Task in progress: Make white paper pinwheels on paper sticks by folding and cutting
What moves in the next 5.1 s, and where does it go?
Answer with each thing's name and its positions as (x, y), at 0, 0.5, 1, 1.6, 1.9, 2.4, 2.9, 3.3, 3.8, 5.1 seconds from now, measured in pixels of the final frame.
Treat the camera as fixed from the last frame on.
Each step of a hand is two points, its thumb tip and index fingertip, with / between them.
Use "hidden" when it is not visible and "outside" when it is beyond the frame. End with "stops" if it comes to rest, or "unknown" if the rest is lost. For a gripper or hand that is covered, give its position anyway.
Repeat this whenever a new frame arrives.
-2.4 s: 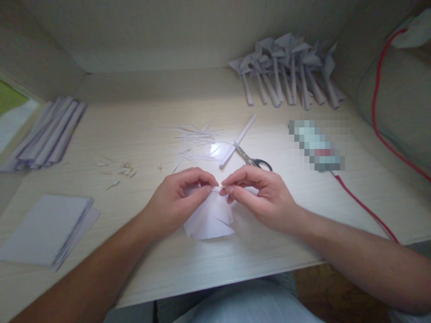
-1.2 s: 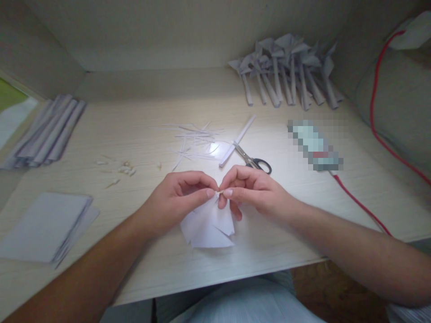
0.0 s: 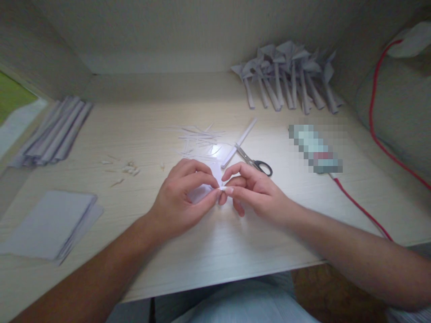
white paper pinwheel head: (207, 182) (208, 188) (213, 191) (214, 202) (214, 203) (213, 205) (214, 209) (214, 215) (213, 215) (207, 190)
short cotton swab pin: (224, 188) (218, 197) (224, 182) (224, 181) (225, 182) (224, 183) (225, 184) stops
left hand: (219, 189)/(220, 190) (200, 177)/(208, 166) (206, 176)/(210, 176) (216, 185)/(221, 187) (217, 185)/(221, 188) (216, 186)/(221, 189) (217, 187)/(220, 191) (219, 187)/(221, 193) (217, 186)/(219, 187) (215, 184)/(216, 182)
right hand: (225, 190)/(226, 183) (227, 196)/(219, 198) (227, 181)/(225, 182) (228, 182)/(224, 182) (228, 183)/(225, 182) (227, 184)/(225, 184) (228, 185)/(225, 185) (226, 187)/(224, 187) (225, 188)/(224, 187) (225, 191)/(219, 179)

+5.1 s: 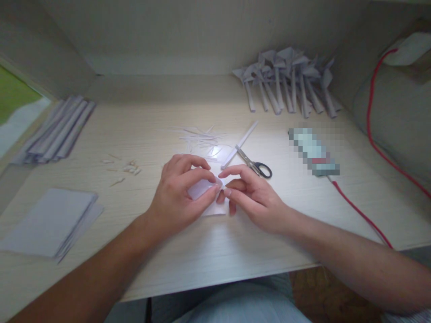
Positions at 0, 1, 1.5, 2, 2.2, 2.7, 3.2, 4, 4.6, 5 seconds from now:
white paper pinwheel head: (207, 190) (210, 184) (211, 187) (211, 185) (213, 187) (213, 187) (212, 187) (210, 191) (213, 174) (212, 171)
short cotton swab pin: (224, 188) (226, 181) (222, 187) (222, 186) (223, 186) (222, 187) (222, 189) (224, 189) (229, 178) (229, 177)
left hand: (216, 184)/(217, 183) (202, 174)/(210, 174) (211, 182)/(217, 184) (214, 184)/(220, 186) (213, 185)/(219, 186) (218, 186)/(220, 188) (211, 187)/(220, 185) (212, 191)/(222, 186) (209, 180)/(192, 180) (198, 176)/(199, 178)
right hand: (225, 191)/(220, 179) (229, 180)/(229, 180) (227, 188)/(222, 186) (227, 188)/(223, 187) (228, 186)/(224, 186) (227, 188)/(224, 188) (224, 189)/(224, 188) (225, 192)/(226, 186) (232, 180)/(227, 175) (231, 178)/(227, 174)

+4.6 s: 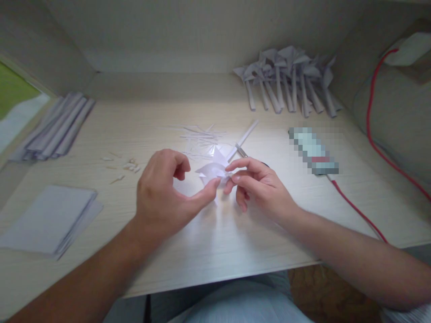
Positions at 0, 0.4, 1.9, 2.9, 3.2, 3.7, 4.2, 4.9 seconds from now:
white paper pinwheel head: (213, 171) (213, 168) (214, 182) (213, 188) (211, 193) stops
left hand: (210, 178)/(192, 177) (198, 174)/(199, 176) (206, 181)/(219, 174) (209, 179)/(215, 176) (214, 181)/(215, 184) (215, 183)/(221, 184) (219, 183)/(223, 185) (219, 185)/(221, 183)
right hand: (232, 178)/(227, 173) (232, 176)/(227, 172) (224, 187)/(227, 185) (225, 194)/(225, 194) (227, 191)/(224, 193) (227, 191)/(224, 192) (227, 189)/(226, 191) (222, 193)/(223, 192)

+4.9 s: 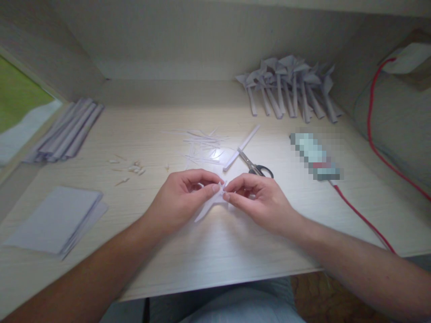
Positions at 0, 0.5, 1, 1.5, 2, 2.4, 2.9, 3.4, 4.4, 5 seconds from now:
white paper pinwheel head: (215, 197) (220, 186) (218, 187) (213, 200) (219, 199) (220, 200) (216, 203) (216, 206) (215, 197) (221, 190)
left hand: (222, 187)/(223, 186) (216, 190)/(220, 187) (208, 202)/(222, 192) (200, 197)/(212, 197) (212, 195)/(214, 196) (217, 192)/(217, 194) (214, 191)/(218, 193) (215, 192)/(223, 195) (208, 195)/(211, 183) (209, 193)/(210, 194)
right hand: (224, 196)/(225, 195) (229, 192)/(228, 192) (231, 197)/(227, 199) (233, 200)/(229, 203) (233, 202)/(228, 205) (232, 205)/(227, 207) (230, 204)/(226, 205) (229, 198)/(228, 199) (232, 196)/(231, 195) (233, 193)/(233, 193)

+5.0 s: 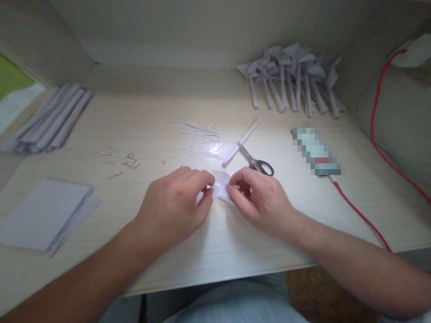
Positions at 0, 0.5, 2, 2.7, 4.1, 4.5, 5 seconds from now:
left hand: (207, 188)/(209, 190) (211, 183)/(214, 188) (213, 187)/(221, 189) (214, 190)/(224, 190) (213, 192)/(220, 194) (215, 188)/(221, 189) (215, 187)/(222, 190)
right hand: (233, 189)/(232, 189) (228, 193)/(226, 195) (241, 195)/(230, 195) (241, 199)/(229, 196) (236, 194)/(230, 192) (239, 191)/(230, 190) (235, 191)/(229, 188)

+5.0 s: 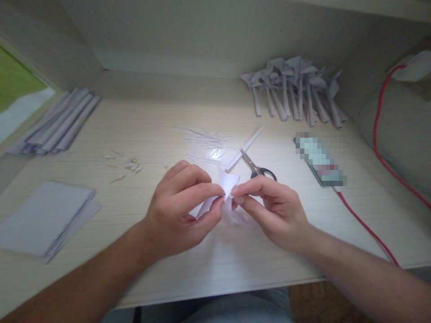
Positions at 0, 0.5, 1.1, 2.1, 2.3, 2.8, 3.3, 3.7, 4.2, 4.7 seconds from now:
white paper pinwheel head: (226, 195) (225, 198) (223, 201) (220, 196) (221, 199) (223, 192) (227, 190) (228, 187) (227, 185) (228, 190)
left hand: (219, 195)/(226, 198) (219, 198)/(223, 201) (220, 206)/(228, 196) (216, 193)/(216, 199) (216, 198)/(218, 197) (225, 198)/(222, 195) (226, 192)/(224, 194) (227, 189)/(227, 196) (224, 190)/(224, 197) (223, 191)/(223, 197)
right hand: (239, 200)/(233, 197) (238, 202)/(232, 198) (239, 203)/(234, 200) (230, 201)/(226, 202) (230, 202)/(227, 202) (235, 194)/(233, 194) (236, 193)/(234, 192) (233, 192)/(235, 191) (231, 191)/(234, 191) (230, 194)/(233, 192)

